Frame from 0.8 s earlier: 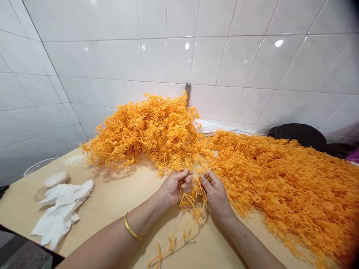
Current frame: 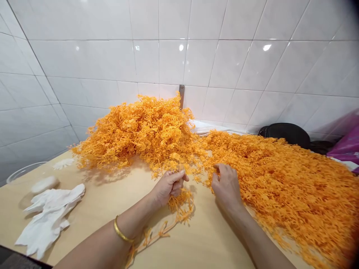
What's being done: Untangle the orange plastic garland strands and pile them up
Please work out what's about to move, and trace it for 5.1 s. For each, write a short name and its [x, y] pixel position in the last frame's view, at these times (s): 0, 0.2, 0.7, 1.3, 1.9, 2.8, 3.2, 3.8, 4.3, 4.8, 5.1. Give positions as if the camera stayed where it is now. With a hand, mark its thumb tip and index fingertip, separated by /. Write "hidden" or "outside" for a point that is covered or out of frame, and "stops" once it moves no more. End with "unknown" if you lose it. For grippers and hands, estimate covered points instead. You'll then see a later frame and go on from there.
orange plastic garland strand: [181, 207] [182, 208] [185, 212] [189, 215] [183, 217] [185, 215] [184, 220] [183, 221] [180, 225] stops
left hand: [184, 171]/[187, 181] [184, 170]/[186, 182] [189, 175]/[190, 189] [187, 171]/[189, 184] [193, 177]/[187, 194] [194, 179]/[190, 194] [197, 182]/[191, 200] [197, 185]/[200, 202] [199, 188]/[196, 206] [204, 195]/[195, 210] [202, 194]/[196, 209]
right hand: [216, 174]/[213, 169] [214, 175]/[209, 175] [193, 176]/[197, 187] [198, 170]/[196, 183] [225, 161]/[224, 173] [196, 177]/[197, 183] [239, 159]/[239, 165] [216, 167]/[214, 169] [225, 159]/[226, 168] [195, 180]/[196, 184] [197, 181]/[199, 187]

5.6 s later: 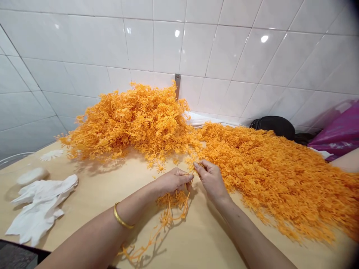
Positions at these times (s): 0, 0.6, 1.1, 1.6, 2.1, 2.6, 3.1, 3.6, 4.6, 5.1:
orange plastic garland strand: [173, 207] [174, 188] [178, 184] [189, 172] [193, 171] [186, 167] [181, 171] [179, 173] [178, 176] [178, 177]
left hand: [196, 175]/[191, 191] [171, 152]/[176, 160] [169, 150]/[180, 154] [172, 152]/[172, 154] [184, 167]/[188, 160] [183, 164]/[186, 168] [180, 166]/[180, 161] [182, 164]/[178, 166] [188, 173]/[185, 174] [189, 175]/[186, 177]
right hand: [194, 163]/[197, 172] [251, 164]/[250, 161] [185, 171]/[187, 176] [203, 161]/[204, 163] [204, 161]/[202, 164] [200, 163]/[194, 159] [193, 168]/[190, 168] [194, 168]/[194, 164] [192, 169]/[191, 166] [188, 171]/[189, 171]

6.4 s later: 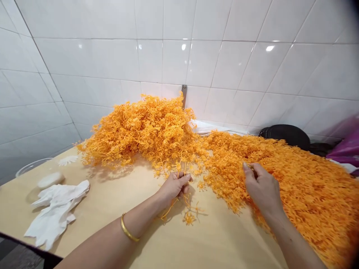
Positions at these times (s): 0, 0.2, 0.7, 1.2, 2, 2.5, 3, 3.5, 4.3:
orange plastic garland strand: [181, 190] [181, 191] [181, 192] [182, 196] [185, 200] [179, 189] [173, 177] [182, 185] [161, 150]
left hand: [191, 173]/[191, 181] [188, 169]/[193, 179] [193, 174]/[196, 188] [193, 174]/[196, 189] [199, 175]/[194, 190] [182, 165]/[188, 177] [174, 161]/[185, 164] [197, 183]/[206, 192] [160, 156]/[149, 164]
right hand: [247, 166]/[245, 169] [259, 176]/[254, 169] [194, 171]/[196, 178] [230, 159]/[229, 160] [196, 172]/[194, 174] [232, 164]/[232, 164] [211, 170]/[216, 181] [195, 186]/[192, 176] [201, 179]/[201, 169]

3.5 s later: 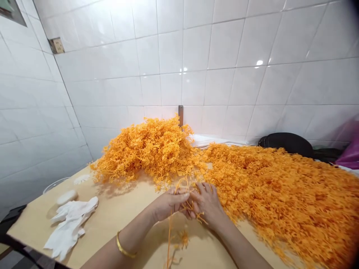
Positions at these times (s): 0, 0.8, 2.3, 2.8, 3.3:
orange plastic garland strand: [178, 199] [157, 166] [167, 192] hidden hidden
left hand: [189, 195]/[199, 203] [155, 171]/[146, 178] [212, 171]/[210, 179] unknown
right hand: [193, 200]/[190, 190] [199, 192]/[198, 182] [184, 201]/[180, 205] [187, 201]/[182, 204] [184, 203]/[180, 200]

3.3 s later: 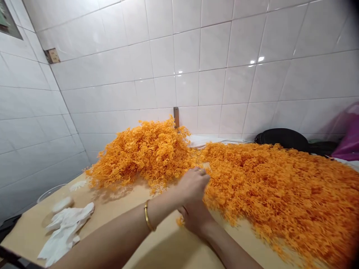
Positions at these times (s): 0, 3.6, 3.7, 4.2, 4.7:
tangled heap of orange garlands: [142, 155] [142, 155] [142, 155] [133, 149] [136, 151]
left hand: [199, 185]/[199, 186] [168, 202]/[174, 192] [168, 182]/[173, 181] [169, 172]/[169, 163] [168, 172]/[168, 165]
right hand: [181, 204]/[177, 202] [221, 229]/[213, 215] [192, 209]/[188, 213] [174, 148]/[174, 149] [182, 142]/[184, 146]

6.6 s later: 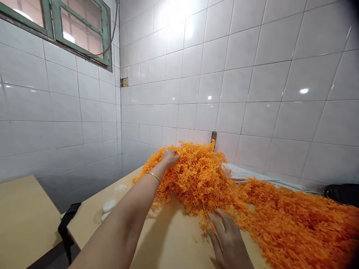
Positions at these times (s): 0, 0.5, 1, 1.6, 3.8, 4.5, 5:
right hand: [211, 228]/[207, 213] [202, 185]/[199, 175] [207, 192]/[202, 181] [207, 196]/[202, 182] [176, 166]/[175, 154] [221, 185]/[218, 191] [243, 241]/[241, 250]

